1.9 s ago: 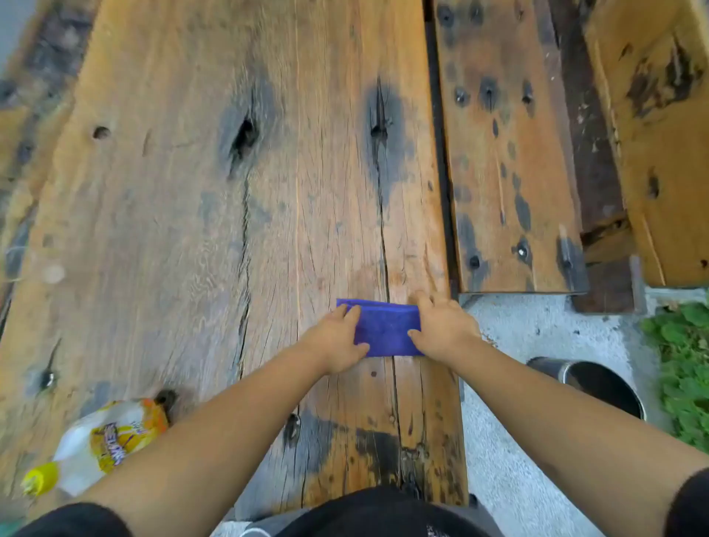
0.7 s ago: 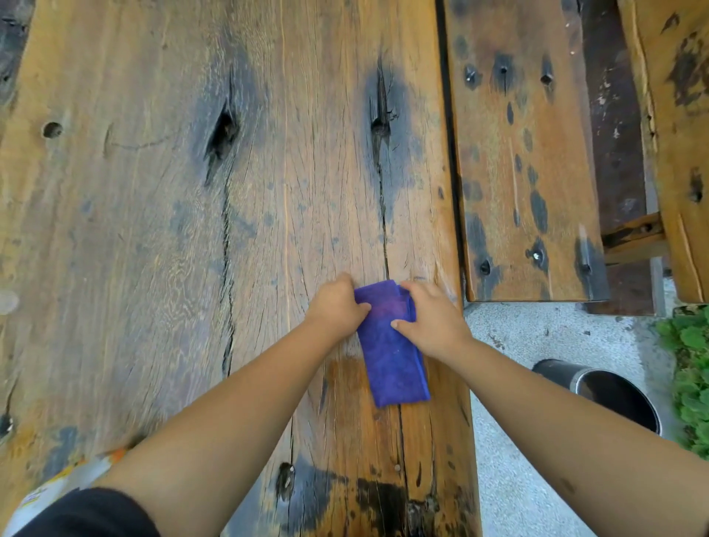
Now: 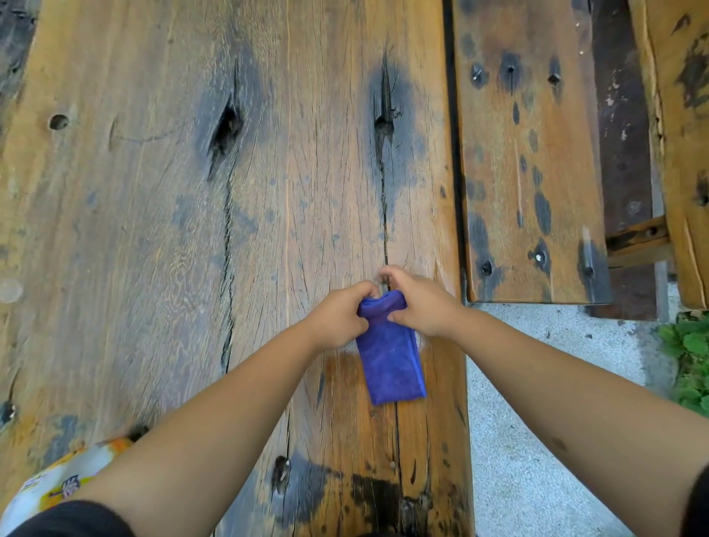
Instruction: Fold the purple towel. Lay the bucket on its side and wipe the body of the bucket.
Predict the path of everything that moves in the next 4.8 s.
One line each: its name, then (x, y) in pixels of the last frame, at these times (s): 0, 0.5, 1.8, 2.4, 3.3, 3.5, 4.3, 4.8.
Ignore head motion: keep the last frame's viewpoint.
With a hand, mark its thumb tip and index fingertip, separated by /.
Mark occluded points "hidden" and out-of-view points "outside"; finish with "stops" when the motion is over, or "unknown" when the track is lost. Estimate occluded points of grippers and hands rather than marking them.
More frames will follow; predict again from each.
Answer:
purple towel: (390, 350) (393, 371) (463, 455) outside outside outside (683, 487) (661, 450)
left hand: (356, 323)/(375, 310) (381, 417)/(376, 396) (447, 445)/(444, 411) outside outside outside (623, 464)/(628, 448) (623, 448)/(620, 444)
right hand: (391, 316)/(380, 283) (417, 398)/(409, 375) (464, 456)/(464, 411) outside outside outside (673, 482)/(697, 491) (655, 461)/(665, 447)

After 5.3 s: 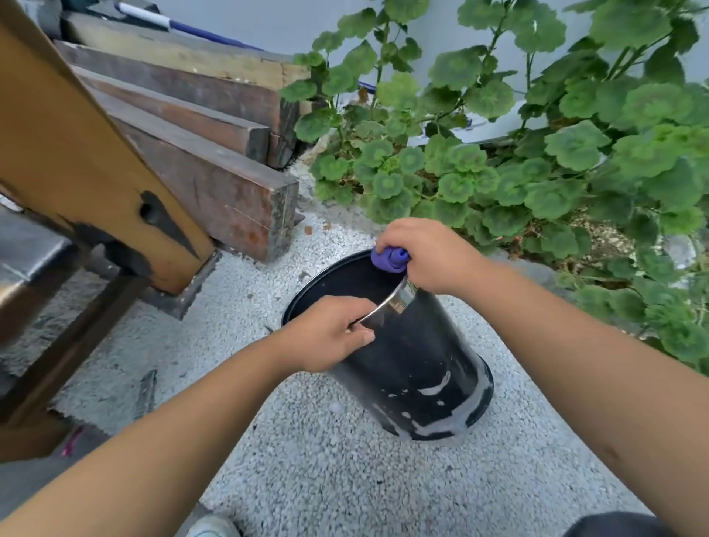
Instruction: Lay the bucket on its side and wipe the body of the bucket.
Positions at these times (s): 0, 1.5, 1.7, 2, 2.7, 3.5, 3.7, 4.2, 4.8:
purple towel: (391, 259) (344, 301) (383, 298) (424, 296) (382, 303) (376, 278) (369, 287) (334, 299) (413, 303)
black bucket with silver rim: (393, 349) (359, 347) (361, 347) (361, 346) (356, 349) (361, 345) (362, 343) (370, 345) (358, 340)
left hand: (370, 331)/(367, 335) (297, 301)/(299, 280) (304, 304)/(308, 285) (323, 302)/(327, 270) (292, 297)/(296, 274) (338, 318)/(326, 281) (342, 314)/(328, 274) (329, 305)/(325, 274) (322, 299)/(311, 266)
right hand: (420, 255)/(381, 248) (342, 312)/(345, 282) (388, 302)/(387, 283) (424, 304)/(427, 285) (376, 313)/(386, 288) (387, 263)/(395, 252) (385, 269)/(388, 265) (316, 316)/(329, 275) (408, 317)/(409, 295)

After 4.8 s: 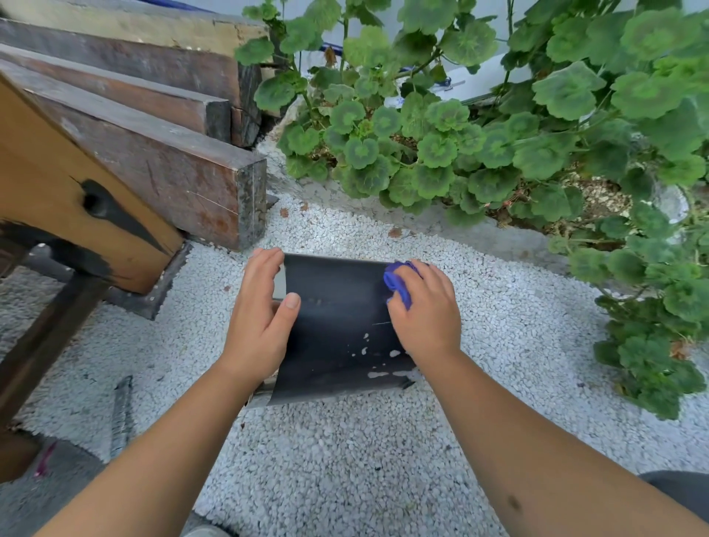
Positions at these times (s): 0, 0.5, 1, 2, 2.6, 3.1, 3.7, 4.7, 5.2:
purple towel: (399, 282) (310, 288) (400, 285) (407, 299) (388, 285) (359, 267) (372, 300) (393, 314) (360, 306)
black bucket with silver rim: (341, 328) (351, 326) (335, 326) (331, 324) (323, 337) stops
left hand: (294, 287)/(281, 250) (308, 292)/(294, 256) (290, 285)/(282, 251) (307, 315)/(276, 251) (307, 294)/(272, 247) (293, 288)/(277, 254) (277, 291)/(257, 257) (275, 285)/(268, 258) (291, 319)/(267, 272)
right hand: (394, 297)/(394, 274) (302, 298)/(304, 273) (391, 303)/(395, 273) (391, 312)/(402, 283) (384, 293)/(395, 254) (356, 280)/(359, 240) (362, 323)/(363, 291) (380, 335)/(384, 304) (354, 325)/(363, 285)

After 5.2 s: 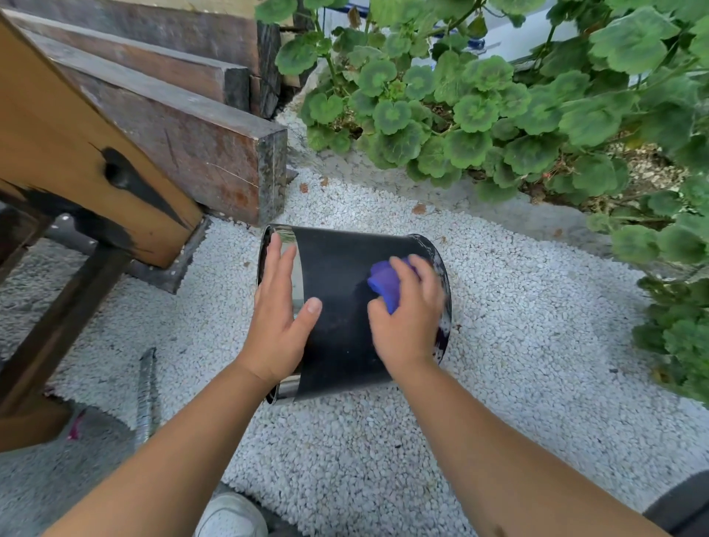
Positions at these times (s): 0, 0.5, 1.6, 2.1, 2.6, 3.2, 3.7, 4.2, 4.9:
purple towel: (387, 281) (383, 285) (351, 277) (423, 261) (382, 265) (382, 254) (352, 242) (411, 272) (388, 230)
black bucket with silver rim: (349, 311) (352, 303) (355, 300) (357, 295) (345, 295) (354, 292) (351, 293) (349, 292) (349, 302)
left hand: (319, 291)/(293, 242) (316, 264)/(298, 227) (329, 278)/(303, 233) (339, 267)/(311, 222) (336, 266)/(309, 224) (342, 267)/(311, 225) (331, 262)/(310, 227) (298, 263)/(293, 242) (319, 277)/(330, 245)
right hand: (380, 301)/(391, 260) (369, 301)/(372, 273) (342, 296)/(340, 269) (413, 268)/(438, 233) (397, 254)/(390, 242) (363, 262)/(370, 242) (352, 248)/(349, 228) (399, 280)/(403, 261) (383, 230)/(387, 211)

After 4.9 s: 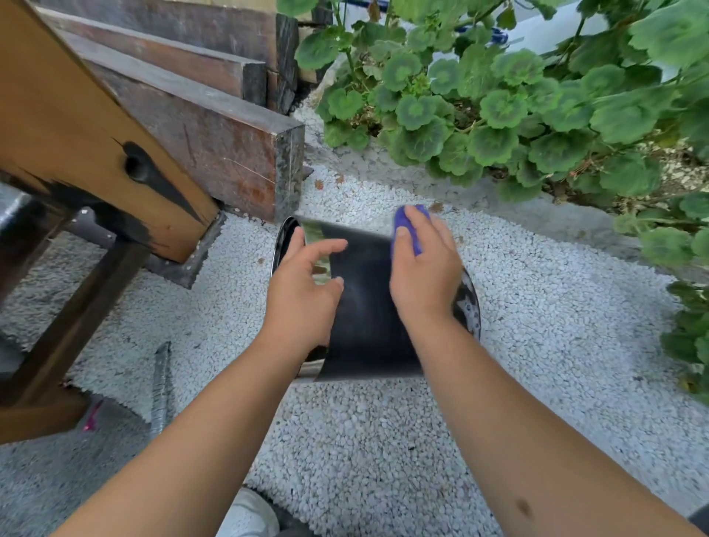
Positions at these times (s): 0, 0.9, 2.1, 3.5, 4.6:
purple towel: (409, 228) (452, 267) (450, 299) (434, 253) (496, 205)
black bucket with silver rim: (369, 301) (387, 317) (383, 318) (383, 300) (383, 298)
left hand: (338, 276)/(351, 243) (387, 275)/(358, 241) (353, 293)/(319, 249) (372, 275)/(334, 221) (335, 258)/(318, 219)
right hand: (404, 229)/(407, 209) (450, 271)/(447, 254) (449, 290)/(458, 275) (437, 261)/(430, 238) (514, 185)/(499, 175)

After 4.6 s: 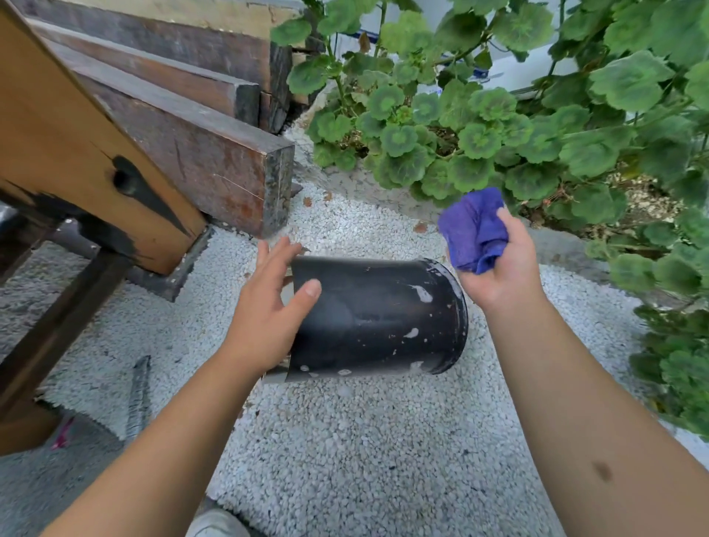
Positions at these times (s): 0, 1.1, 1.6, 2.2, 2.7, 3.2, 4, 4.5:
purple towel: (474, 229) (330, 262) (430, 265) (398, 252) (399, 236) (351, 243) (416, 258) (387, 288)
black bucket with silver rim: (363, 317) (381, 310) (369, 304) (364, 310) (371, 311) (374, 315) (375, 322) (371, 321)
left hand: (317, 277)/(303, 238) (341, 257)/(318, 231) (335, 249)/(311, 218) (336, 263)/(313, 233) (369, 276)/(333, 204) (365, 269)/(360, 258) (329, 267)/(328, 221) (333, 278)/(328, 221)
right hand: (490, 212)/(477, 201) (325, 277)/(320, 246) (426, 278)/(427, 248) (397, 259)/(392, 235) (415, 204)/(410, 190) (360, 257)/(351, 223) (451, 208)/(417, 189) (406, 241)/(408, 206)

